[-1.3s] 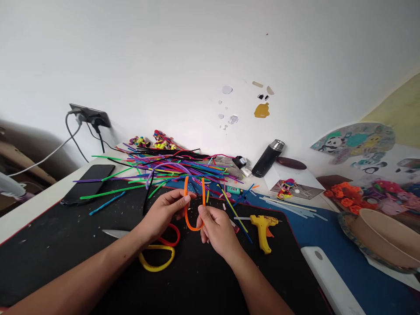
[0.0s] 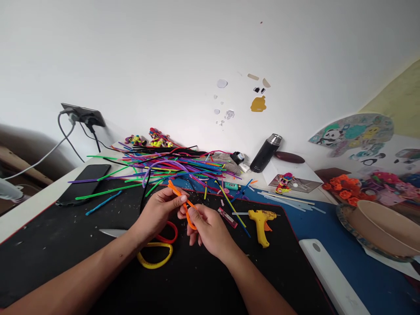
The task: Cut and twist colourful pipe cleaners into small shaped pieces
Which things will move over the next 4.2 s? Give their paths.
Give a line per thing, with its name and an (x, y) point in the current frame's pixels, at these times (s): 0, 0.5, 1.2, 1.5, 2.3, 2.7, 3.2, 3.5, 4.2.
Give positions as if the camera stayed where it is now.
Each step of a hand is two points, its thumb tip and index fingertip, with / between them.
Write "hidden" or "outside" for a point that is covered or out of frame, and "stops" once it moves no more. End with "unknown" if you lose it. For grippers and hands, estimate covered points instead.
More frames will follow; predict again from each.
orange pipe cleaner: (184, 202) (181, 195) (181, 195) (180, 194) (179, 194) stops
left hand: (189, 197)/(187, 198) (184, 190)/(180, 193) (183, 189)/(179, 191) (182, 189)/(179, 191) (182, 188)/(178, 191) (181, 188)/(178, 191) (176, 182)/(176, 186) (178, 183)/(172, 191) (179, 183)/(171, 193)
right hand: (189, 206)/(184, 220) (187, 209)/(192, 212) (190, 206)/(187, 216) (192, 203)/(187, 211) (194, 203)/(186, 211) (195, 202)/(185, 211) (196, 201)/(185, 212) (197, 200)/(187, 211) (197, 201)/(190, 211)

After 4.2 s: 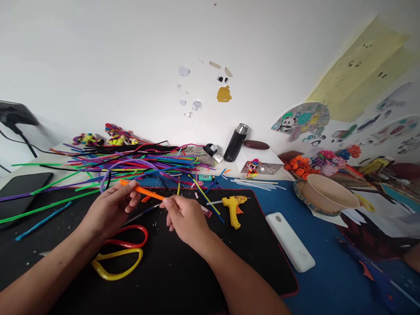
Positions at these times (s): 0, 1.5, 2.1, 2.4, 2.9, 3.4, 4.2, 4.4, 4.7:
orange pipe cleaner: (144, 191) (143, 191) (147, 192) (143, 194) (140, 194) (143, 194) (152, 197) (154, 198) (159, 200)
left hand: (141, 182)/(133, 195) (140, 182)/(133, 192) (133, 178)/(133, 182) (129, 178)/(126, 183) (142, 197)/(153, 189) (141, 189)/(150, 193) (147, 193)/(155, 193) (150, 195)/(157, 196) (154, 199)/(159, 202)
right hand: (165, 198)/(160, 210) (164, 199)/(158, 214) (165, 198)/(160, 216) (163, 200)/(159, 218) (163, 195)/(163, 216) (164, 195)/(164, 218) (159, 199)/(159, 203) (161, 198)/(160, 202) (165, 194)/(166, 204)

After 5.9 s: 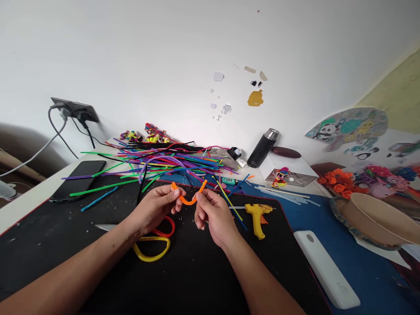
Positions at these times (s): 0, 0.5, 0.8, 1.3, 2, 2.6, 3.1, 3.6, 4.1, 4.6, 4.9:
left hand: (181, 191)/(183, 195) (188, 198)/(185, 207) (187, 198)/(185, 205) (185, 196)/(189, 199) (184, 188)/(180, 197) (187, 189)/(180, 197) (186, 190)/(181, 197) (185, 189)/(181, 196) stops
right hand: (197, 192)/(196, 201) (189, 199)/(189, 210) (187, 201)/(186, 213) (185, 204)/(187, 218) (182, 205)/(183, 210) (178, 210)/(186, 217) (178, 210)/(187, 217) (183, 205)/(186, 215) (185, 203)/(186, 217) (188, 198)/(184, 212) (191, 195)/(184, 213)

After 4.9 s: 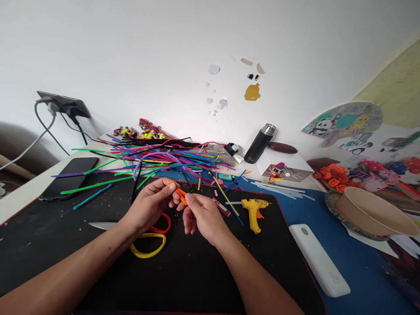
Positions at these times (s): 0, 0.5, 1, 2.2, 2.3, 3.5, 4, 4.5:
left hand: (178, 185)/(177, 191) (184, 196)/(187, 192) (184, 195)/(183, 200) (186, 199)/(182, 206) (185, 197)/(182, 206) (177, 186)/(173, 193) (173, 190)/(178, 186) (175, 190)/(175, 194)
right hand: (186, 191)/(180, 209) (185, 193)/(184, 210) (183, 195)/(178, 213) (181, 200)/(182, 215) (181, 200)/(181, 216) (186, 191)/(190, 213) (188, 190)/(192, 212) (185, 194)/(190, 215)

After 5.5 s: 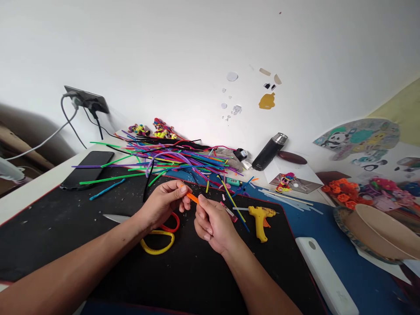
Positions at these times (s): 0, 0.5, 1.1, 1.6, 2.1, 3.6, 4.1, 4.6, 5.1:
orange pipe cleaner: (192, 198) (191, 197) (191, 193) (191, 192) (193, 194) (193, 202) (195, 207) (190, 217) (196, 202)
left hand: (189, 188)/(188, 194) (188, 187)/(189, 191) (194, 194)/(194, 197) (193, 190)/(193, 192) (191, 190)/(192, 190) (200, 210)/(193, 212) (201, 212)/(195, 219) (193, 218)/(189, 227) (201, 206)/(197, 216)
right hand: (201, 193)/(203, 217) (199, 194)/(201, 217) (200, 193)/(199, 215) (199, 194)/(194, 206) (199, 195)/(199, 211) (195, 198)/(198, 208) (195, 197)/(197, 206) (190, 206)/(185, 210) (200, 195)/(202, 201)

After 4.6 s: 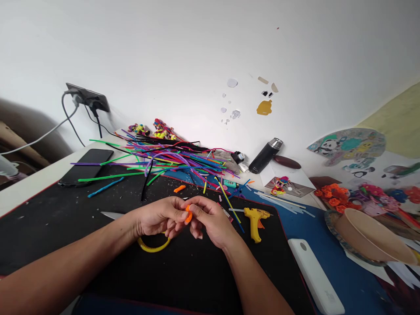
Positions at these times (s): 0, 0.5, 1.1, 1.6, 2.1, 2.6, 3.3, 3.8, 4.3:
orange pipe cleaner: (188, 215) (194, 201) (196, 201) (192, 200) (195, 203) (197, 201) (196, 205) (197, 204) (197, 201)
left hand: (191, 216)/(186, 226) (199, 205)/(194, 215) (198, 200)/(189, 215) (193, 200)/(187, 208) (196, 201)/(185, 214) (198, 202)/(189, 213) (198, 200)/(186, 216) (200, 202)/(187, 215) (198, 203)/(193, 207)
right hand: (189, 205)/(183, 209) (198, 195)/(200, 200) (197, 194)/(197, 201) (195, 198)/(194, 205) (196, 196)/(197, 211) (200, 194)/(202, 211) (199, 194)/(198, 213) (197, 193)/(201, 211) (201, 192)/(204, 210)

